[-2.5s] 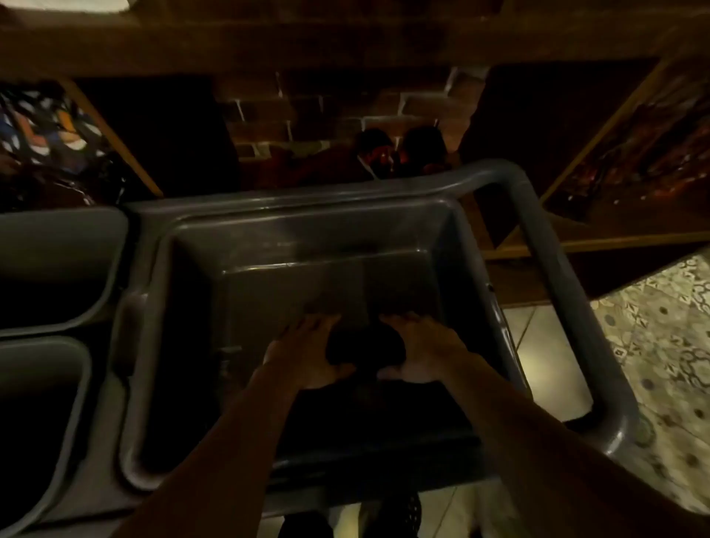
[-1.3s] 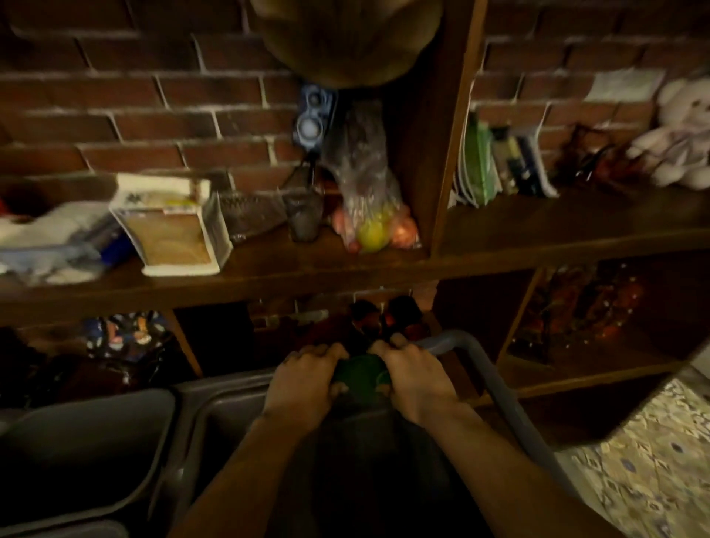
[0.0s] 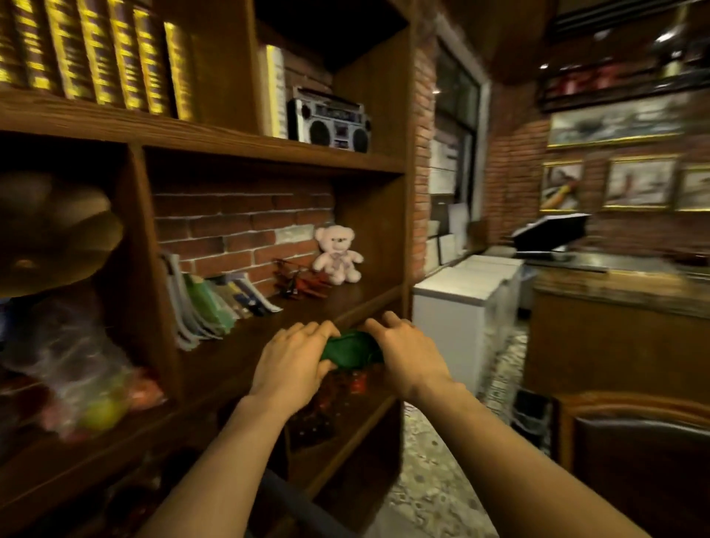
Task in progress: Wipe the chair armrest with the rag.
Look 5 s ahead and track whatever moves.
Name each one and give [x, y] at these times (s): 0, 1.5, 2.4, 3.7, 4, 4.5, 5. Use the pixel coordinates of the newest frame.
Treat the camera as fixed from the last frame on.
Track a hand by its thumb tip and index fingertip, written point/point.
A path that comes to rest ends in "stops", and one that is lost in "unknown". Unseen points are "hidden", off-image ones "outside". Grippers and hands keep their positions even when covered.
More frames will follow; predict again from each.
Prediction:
green rag: [353, 351] outside outside outside outside outside outside
left hand: [338, 359]/[341, 334] outside outside outside outside outside outside
right hand: [381, 356]/[363, 322] outside outside outside outside outside outside

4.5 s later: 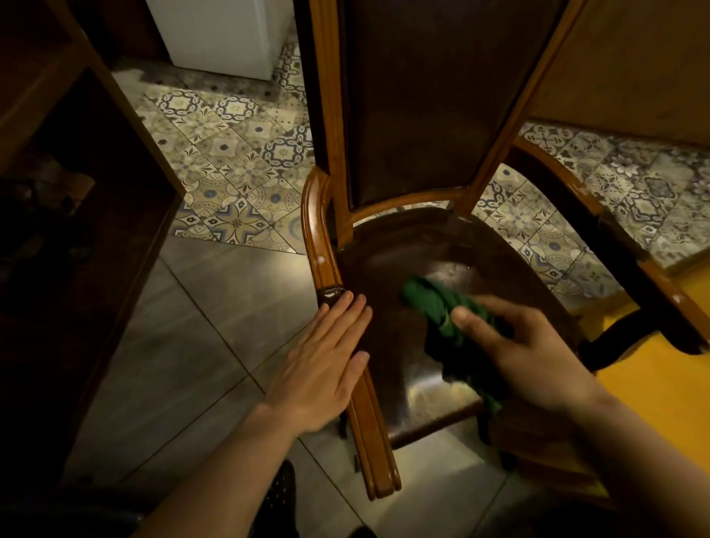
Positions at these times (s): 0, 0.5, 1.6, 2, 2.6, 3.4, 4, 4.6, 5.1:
green rag: [457, 335] [311, 259] [302, 249] [346, 293] [686, 175] [658, 103] [584, 161] [591, 185] [594, 184]
left hand: [366, 346]/[369, 305] [365, 343]/[366, 305] [369, 344]/[372, 303] [359, 309]/[341, 236] [705, 188]/outside [638, 106]/[691, 79] [556, 156]/[594, 127] [571, 160]/[582, 137] [569, 159]/[581, 139]
right hand: [461, 315]/[445, 309] [322, 271]/[306, 246] [315, 261]/[299, 236] [353, 305]/[339, 264] [695, 222]/[682, 113] [655, 129]/[683, 84] [556, 171]/[579, 149] [578, 203]/[601, 184] [584, 204]/[606, 184]

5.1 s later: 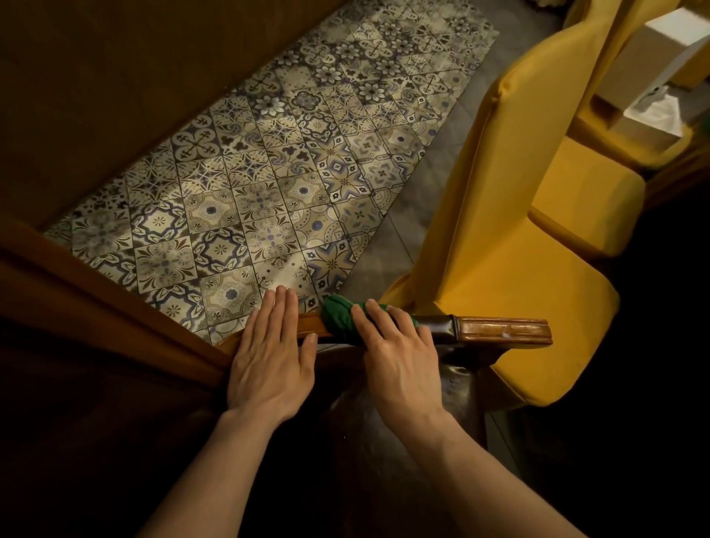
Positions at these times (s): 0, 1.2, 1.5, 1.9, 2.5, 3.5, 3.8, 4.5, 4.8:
green rag: [353, 317] [487, 322] [514, 324] [537, 324] [553, 336] [344, 308] [380, 309] [437, 347] [562, 326]
left hand: [309, 330]/[286, 287] [460, 370]/[454, 300] [463, 368]/[456, 299] [459, 370]/[458, 299] [438, 355]/[436, 285] [332, 340]/[300, 285] [328, 327]/[298, 283] [402, 363]/[428, 311] [489, 315]/[545, 278]
right hand: [373, 350]/[360, 305] [495, 360]/[478, 314] [522, 366]/[504, 317] [538, 372]/[541, 318] [545, 355]/[563, 316] [342, 339]/[331, 303] [387, 338]/[373, 300] [426, 380]/[459, 320] [583, 391]/[579, 289]

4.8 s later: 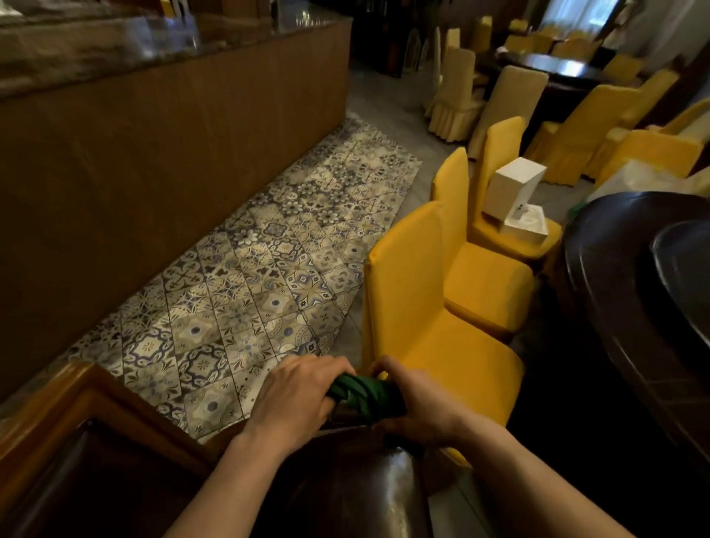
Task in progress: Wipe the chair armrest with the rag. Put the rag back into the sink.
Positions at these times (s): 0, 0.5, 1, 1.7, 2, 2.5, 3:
green rag: [365, 397] [425, 333] hidden hidden hidden hidden hidden
left hand: [337, 396]/[352, 376] [367, 350]/[397, 321] unknown
right hand: [374, 427]/[372, 378] [444, 351]/[424, 298] unknown

